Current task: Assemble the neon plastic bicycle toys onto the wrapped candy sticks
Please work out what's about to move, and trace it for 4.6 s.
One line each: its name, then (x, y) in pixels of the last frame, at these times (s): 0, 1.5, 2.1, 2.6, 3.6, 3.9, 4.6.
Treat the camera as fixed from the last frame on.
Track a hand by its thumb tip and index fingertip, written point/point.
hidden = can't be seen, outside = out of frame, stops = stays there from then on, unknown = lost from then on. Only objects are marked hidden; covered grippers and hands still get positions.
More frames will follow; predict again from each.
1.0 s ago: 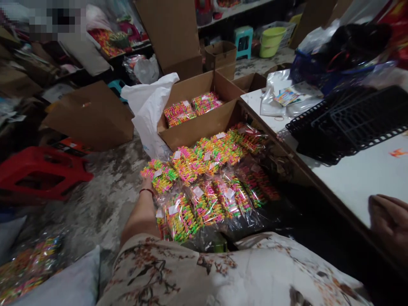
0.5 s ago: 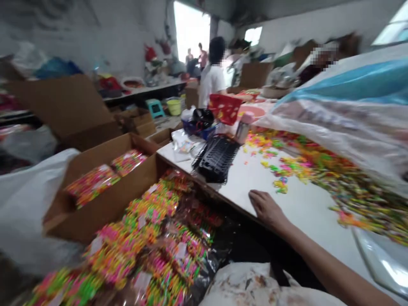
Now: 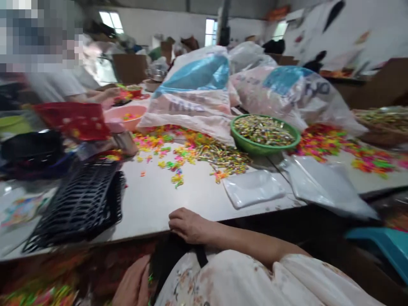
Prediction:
bunch of yellow and blue toy bicycles: hidden (172, 179) (172, 177) (182, 174) (160, 188) (162, 187) (170, 184)
green toy bicycles: hidden hidden hidden hidden (204, 173) (215, 166) (215, 166)
left hand: (155, 264)/(161, 249) (171, 178)/(164, 178) (173, 167)/(167, 173) (182, 178)/(183, 180) (158, 175)/(161, 178) (162, 176)/(164, 176) (163, 172)/(171, 174)
right hand: (175, 229)/(173, 228) (220, 174)/(219, 179) (222, 189)/(226, 196) (179, 164)/(174, 161) (204, 171)/(204, 169) (187, 167)/(182, 163) (173, 173)/(173, 171)

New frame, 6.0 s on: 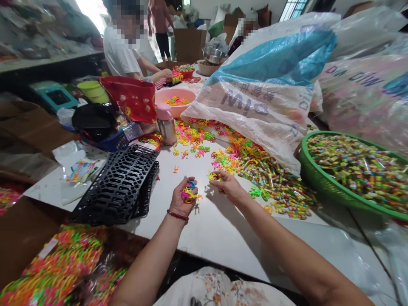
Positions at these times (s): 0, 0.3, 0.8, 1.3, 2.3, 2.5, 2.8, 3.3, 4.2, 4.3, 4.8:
bunch of yellow and blue toy bicycles: (189, 192) (204, 191) (203, 138) hidden hidden hidden hidden hidden hidden hidden hidden
pink toy bicycle with yellow-green wheels: hidden hidden hidden hidden (211, 185) (215, 194) (230, 215) (244, 229) (248, 230) (251, 229) hidden
wrapped candy stick: hidden hidden (236, 206) (233, 228) (234, 225) (234, 224) (244, 216) (242, 223) (245, 229) (250, 234) (250, 234)
left hand: (186, 176)/(192, 179) (198, 176)/(203, 182) (202, 133)/(208, 142) (211, 133)/(206, 132) (208, 173)/(211, 176) (214, 182)/(212, 184) (231, 199)/(225, 204) (242, 209)/(235, 211) (240, 215)/(238, 216) (249, 220)/(246, 217) (267, 212)/(269, 210)
right hand: (209, 181)/(212, 175) (205, 190)/(202, 187) (231, 205)/(223, 203) (232, 225)/(225, 227) (234, 228)/(227, 226) (243, 219)/(230, 223) (252, 216)/(242, 216) (250, 227)/(243, 224) (253, 238)/(246, 231) (270, 231)/(266, 223) (320, 232)/(302, 234)

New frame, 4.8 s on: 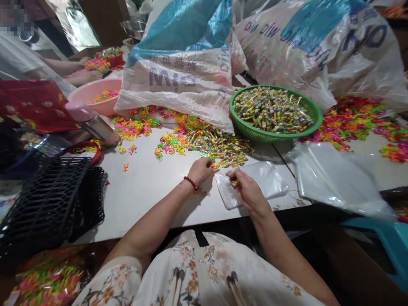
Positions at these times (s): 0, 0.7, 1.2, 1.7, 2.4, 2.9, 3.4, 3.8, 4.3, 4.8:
orange toy bicycles: (211, 174) (210, 177) (202, 173) (199, 182) (198, 182) (193, 184) hidden hidden hidden hidden
green toy bicycles: (215, 166) (215, 166) (215, 166) (215, 166) (215, 166) (204, 159) (184, 168) (179, 176) (184, 176) (185, 177)
wrapped candy stick: (233, 179) (224, 170) (220, 179) (206, 181) (202, 183) hidden hidden hidden hidden hidden
left hand: (212, 170)/(213, 168) (217, 185)/(207, 178) (202, 168)/(201, 167) (200, 171)/(199, 173) (192, 173)/(194, 175) (184, 170)/(184, 172) (188, 164)/(188, 167) (180, 165)/(179, 170) stops
right hand: (236, 168)/(231, 175) (225, 164)/(223, 167) (219, 176)/(217, 174) (205, 180)/(203, 179) (200, 184)/(198, 183) (205, 167)/(202, 164) (190, 170)/(186, 166) (215, 145)/(215, 146) (191, 176)/(188, 176) (191, 177)/(190, 173)

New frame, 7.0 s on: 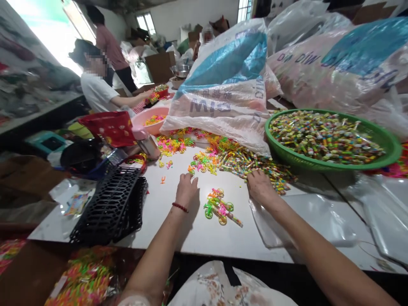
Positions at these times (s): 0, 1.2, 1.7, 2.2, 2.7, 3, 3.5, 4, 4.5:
pink toy bicycle with green wheels: hidden hidden hidden (194, 177) (203, 187) (216, 200) (219, 202) stops
wrapped candy sticks: hidden (237, 212) (229, 214) (235, 219) (229, 204) (228, 206) (230, 207) (230, 208) (229, 211)
left hand: (197, 177)/(195, 177) (190, 170)/(191, 169) (187, 170)/(186, 166) (197, 175)/(197, 176) (204, 184)/(202, 186) (214, 190)/(212, 196) (216, 191)/(215, 196) (216, 193)/(216, 199) (214, 195)/(215, 202)
right hand: (250, 181)/(248, 180) (237, 214)/(232, 214) (226, 218)/(221, 212) (230, 221)/(227, 222) (222, 205)/(218, 201) (221, 206)/(216, 208) (224, 208)/(220, 206) (223, 210)/(221, 206) (223, 212)/(220, 210)

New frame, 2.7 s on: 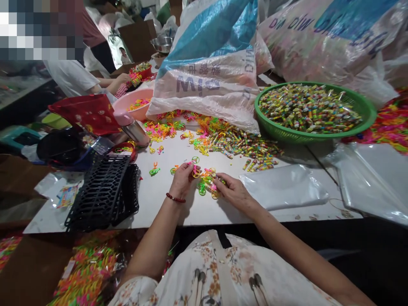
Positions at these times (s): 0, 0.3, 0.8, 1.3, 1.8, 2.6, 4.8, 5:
pink toy bicycle with green wheels: (194, 167) (206, 176) (210, 177) (209, 179) (209, 178) (218, 179) stops
wrapped candy sticks: (220, 180) (219, 182) (221, 183) (222, 184) (221, 186) (228, 189) hidden (207, 185)
left hand: (196, 164)/(194, 167) (205, 168)/(204, 174) (207, 169)/(207, 175) (207, 171)/(208, 177) (206, 173)/(208, 180) (209, 151)/(203, 146) (190, 168)/(190, 177) (186, 170)/(190, 179)
right hand: (213, 181)/(210, 178) (212, 182)/(209, 185) (215, 184)/(212, 183) (215, 186)/(213, 183) (214, 188)/(212, 186) (226, 189)/(221, 182) unknown

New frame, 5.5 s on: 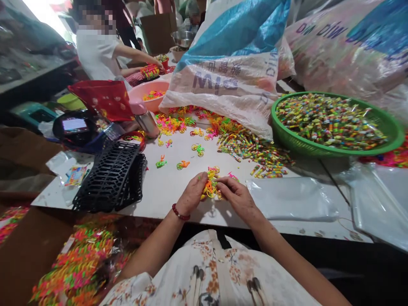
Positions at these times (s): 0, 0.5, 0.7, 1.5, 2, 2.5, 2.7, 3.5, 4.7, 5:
wrapped candy sticks: (219, 184) (224, 183) (222, 184) (216, 188) (214, 202) (214, 202) (214, 202) (214, 202) hidden hidden
orange toy bicycle with yellow wheels: (208, 186) (211, 189) (212, 190) (209, 191) (202, 204) (202, 204) (202, 204) (202, 204) hidden hidden
green toy bicycle with yellow wheels: (198, 150) (198, 150) (198, 150) (198, 150) (198, 150) (200, 149) (199, 154) (198, 160) (214, 178) (213, 179)
wrapped candy stick: hidden hidden hidden hidden hidden (235, 162) (231, 162) (223, 172) (219, 178) (218, 180)
left hand: (208, 173)/(211, 183) (210, 175)/(212, 186) (211, 176)/(214, 185) (213, 176)/(210, 187) (175, 157)/(177, 154) (203, 152)/(198, 146) (191, 153)/(190, 147) (197, 153)/(196, 156) (212, 166)/(210, 175) (210, 167)/(207, 176)
right hand: (217, 185)/(213, 183) (222, 182)/(224, 182) (222, 184)/(223, 182) (217, 192)/(214, 191) (236, 158)/(237, 160) (232, 164)/(229, 159) (228, 164)/(228, 163) (222, 173)/(220, 172) (218, 181)/(216, 177) (215, 186)/(211, 181)

